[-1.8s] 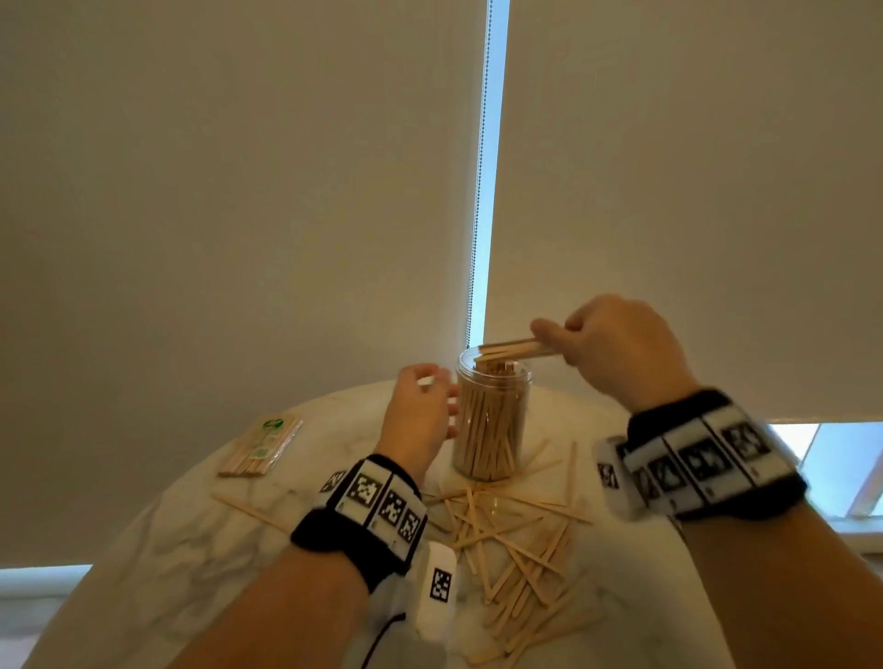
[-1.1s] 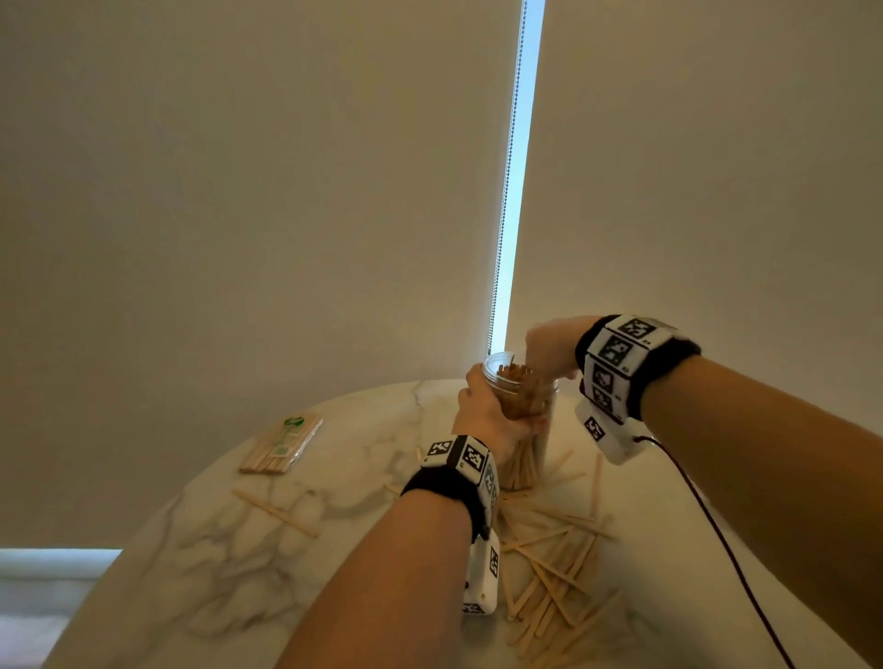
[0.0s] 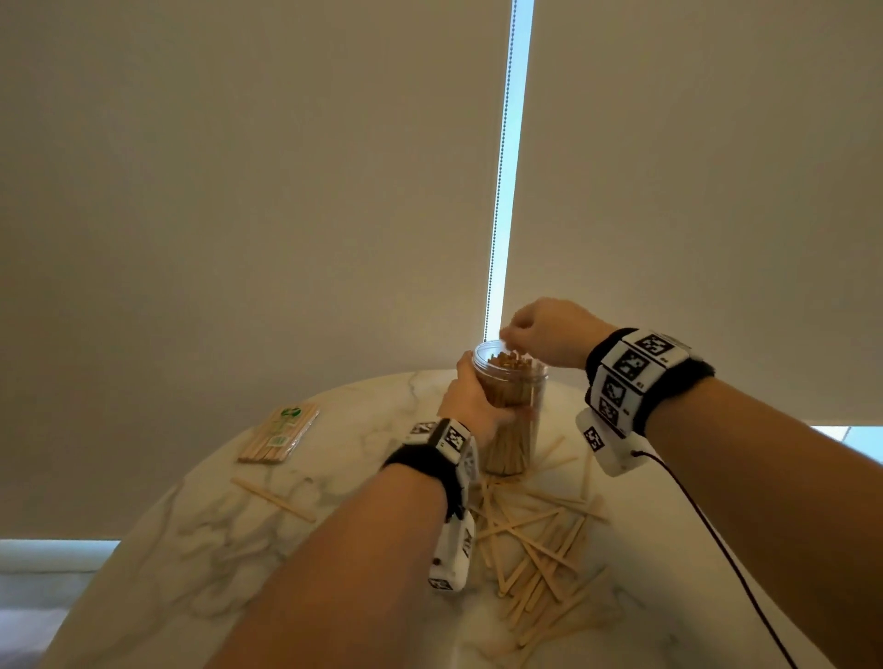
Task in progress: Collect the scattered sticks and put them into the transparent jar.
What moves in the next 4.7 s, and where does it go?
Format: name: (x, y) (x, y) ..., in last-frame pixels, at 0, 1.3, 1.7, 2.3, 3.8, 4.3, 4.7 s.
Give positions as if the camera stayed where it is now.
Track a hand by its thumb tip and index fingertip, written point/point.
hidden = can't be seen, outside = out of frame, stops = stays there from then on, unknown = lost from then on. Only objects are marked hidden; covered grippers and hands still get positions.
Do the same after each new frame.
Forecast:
large bunch of wooden sticks: (535, 555) (483, 565) (481, 582) (506, 633) (546, 632) (505, 523) (497, 557)
left hand: (534, 410)/(475, 351) (469, 509)/(433, 477) (468, 545)/(470, 507) (497, 658)/(489, 590) (460, 623)/(475, 595) (515, 493)/(497, 520) (520, 456)/(517, 474)
right hand: (505, 327)/(514, 348) (519, 617)/(524, 553) (502, 591)/(496, 568) (514, 625)/(512, 599) (598, 571)/(577, 571) (636, 520)/(617, 526) (504, 586)/(493, 595)

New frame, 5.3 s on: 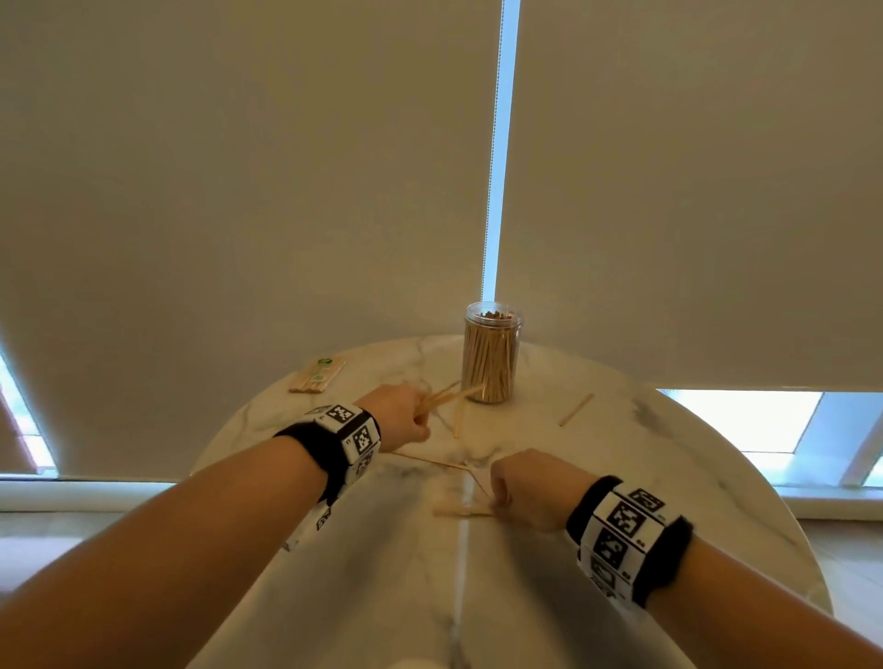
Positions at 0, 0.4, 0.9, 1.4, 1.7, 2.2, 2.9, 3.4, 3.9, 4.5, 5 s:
large bunch of wooden sticks: (425, 406) (439, 446) (428, 398) (423, 404) (427, 408) (382, 391) (403, 411) (439, 414) (445, 422) (459, 442) (422, 382)
single wooden stick: (472, 513) (478, 519) (487, 489) (484, 480) (495, 427) hidden hidden hidden hidden hidden hidden
single wooden stick: hidden hidden hidden (439, 562) (439, 562) (421, 572) (468, 513) (491, 471) hidden hidden hidden
left hand: (430, 428)/(424, 422) (436, 459)/(430, 447) (446, 374)/(450, 387) (440, 356)/(442, 377) (456, 353)/(449, 382) (393, 341)/(404, 362) (420, 357)/(420, 380) (478, 366)/(473, 394) (466, 379)/(479, 394) (503, 394)/(495, 416) (426, 339)/(428, 356)
right hand: (500, 506)/(507, 495) (515, 490)/(521, 489) (530, 480)/(529, 482) (506, 488)/(512, 488) (491, 420)/(497, 427) (463, 528)/(447, 523) (499, 521)/(505, 517) (478, 434)/(477, 433) (482, 372)/(489, 370) (458, 337)/(445, 347) (434, 472)/(436, 447)

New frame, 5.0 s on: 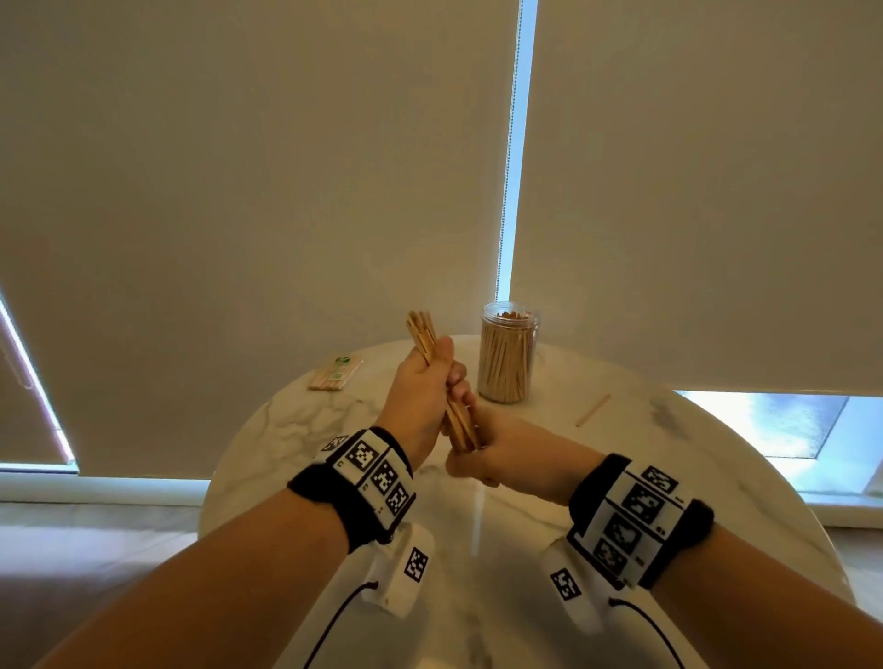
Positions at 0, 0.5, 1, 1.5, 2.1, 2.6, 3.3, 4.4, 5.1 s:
large bunch of wooden sticks: (443, 381) (433, 384) (474, 383) (457, 399) (465, 350) (472, 331) (492, 348) (515, 359) (537, 299)
single wooden stick: (593, 410) (593, 410) hidden hidden (477, 307) hidden hidden hidden hidden
left hand: (447, 338)/(449, 355) (454, 354)/(453, 372) (490, 406)/(468, 408) (463, 418)/(452, 413) (464, 327)/(487, 332) (473, 310)/(497, 315) (469, 287)/(472, 296) (506, 317)/(496, 349) (513, 341)/(468, 307)
right hand: (455, 468)/(456, 444) (493, 443)/(489, 426) (580, 404)/(591, 411) (584, 424)/(591, 430) (482, 341)/(481, 353) (464, 378)/(492, 335) (491, 362)/(503, 377) (512, 365)/(523, 371) (546, 287)/(566, 323)

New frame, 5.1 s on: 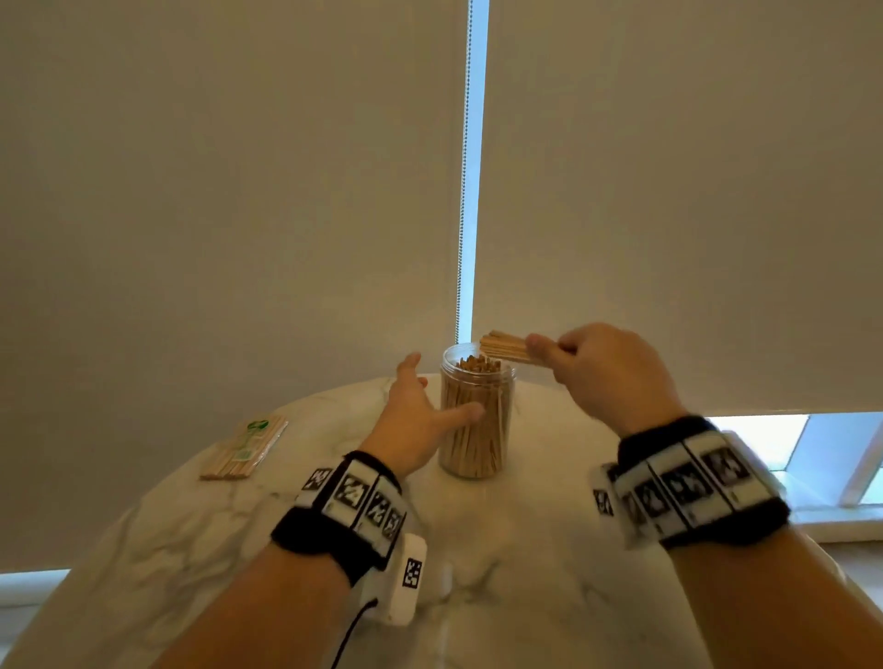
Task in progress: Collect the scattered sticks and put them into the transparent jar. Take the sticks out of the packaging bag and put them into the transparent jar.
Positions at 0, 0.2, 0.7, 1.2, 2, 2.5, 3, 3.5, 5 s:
large bunch of wooden sticks: (516, 349) (495, 361) (490, 374) (486, 370) (486, 379) hidden hidden hidden hidden
clear packaging bag with green label: (244, 448) (244, 448) (244, 448) (244, 448) (244, 448) (244, 448) (244, 448) (256, 447) (394, 397)
neat bundle of wooden sticks: (240, 454) (240, 454) (240, 454) (240, 454) (240, 454) (240, 454) (240, 454) (254, 450) (395, 398)
left hand: (484, 406)/(420, 354) (539, 380)/(438, 319) (513, 395)/(446, 340) (515, 395)/(447, 342) (513, 395)/(446, 341) (509, 396)/(444, 353) (474, 401)/(394, 352) (265, 486)/(238, 462) (423, 365)/(413, 363)
right hand: (528, 334)/(557, 381) (492, 340)/(537, 341) (484, 350)/(491, 345) (482, 348)/(482, 349) (482, 373)/(467, 368) (457, 344)/(464, 346) (462, 329)/(479, 346) (391, 470)/(416, 491) (451, 405)/(461, 413)

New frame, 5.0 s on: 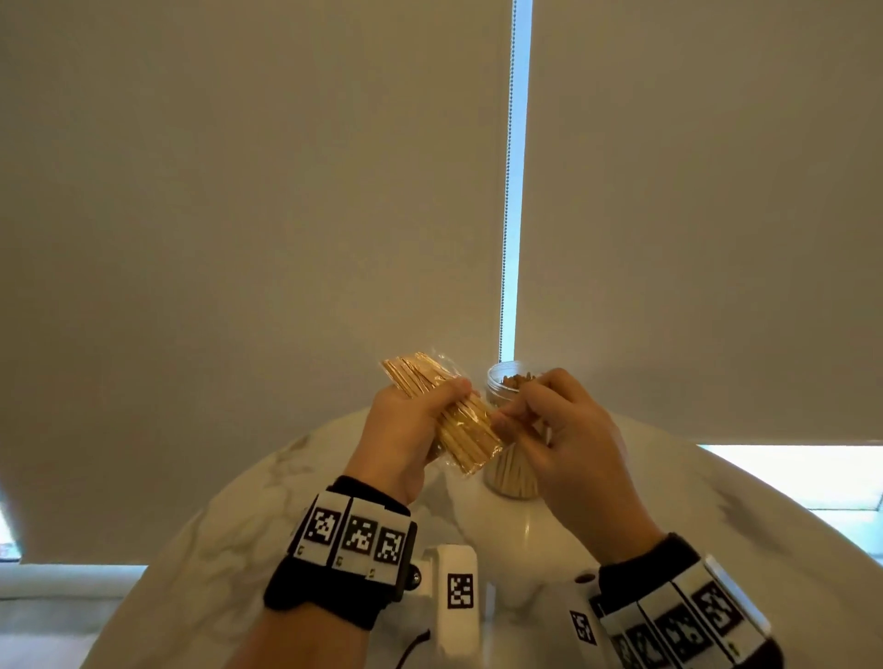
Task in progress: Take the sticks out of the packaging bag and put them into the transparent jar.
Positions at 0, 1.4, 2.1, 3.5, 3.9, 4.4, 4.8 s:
clear packaging bag with green label: (443, 411) (379, 385) (406, 369) (500, 559) stops
neat bundle of wooden sticks: (443, 412) (378, 385) (472, 456) (536, 477) (539, 475) (527, 460) (553, 452)
left hand: (470, 382)/(460, 380) (382, 347)/(385, 331) (413, 344)/(420, 335) (440, 390)/(446, 435) (527, 440)/(520, 456) (497, 413)/(489, 425) (516, 389)/(526, 420)
right hand: (498, 421)/(507, 429) (523, 417)/(504, 442) (494, 444)/(484, 514) (547, 443)/(569, 488) (539, 424)/(541, 467) (541, 407)/(561, 466) (567, 402)/(587, 452)

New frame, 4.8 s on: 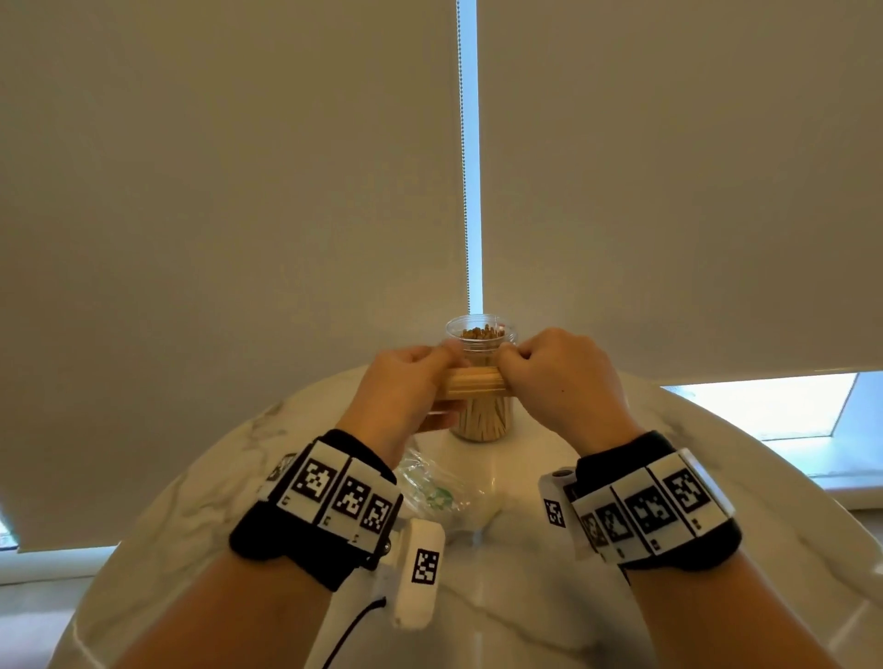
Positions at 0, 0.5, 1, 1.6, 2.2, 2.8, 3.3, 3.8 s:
neat bundle of wooden sticks: (476, 382) (467, 356) (494, 369) (494, 308) (482, 341) stops
left hand: (457, 335)/(470, 363) (434, 331)/(443, 349) (450, 325)/(481, 366) (514, 347)/(454, 310) (505, 354)/(458, 320) stops
right hand: (508, 344)/(527, 388) (504, 293)/(501, 355) (542, 333)/(562, 377) (502, 257)/(513, 274) (467, 316)/(480, 317) (479, 338)/(481, 337) (454, 318)/(478, 325) (469, 334)/(464, 326)

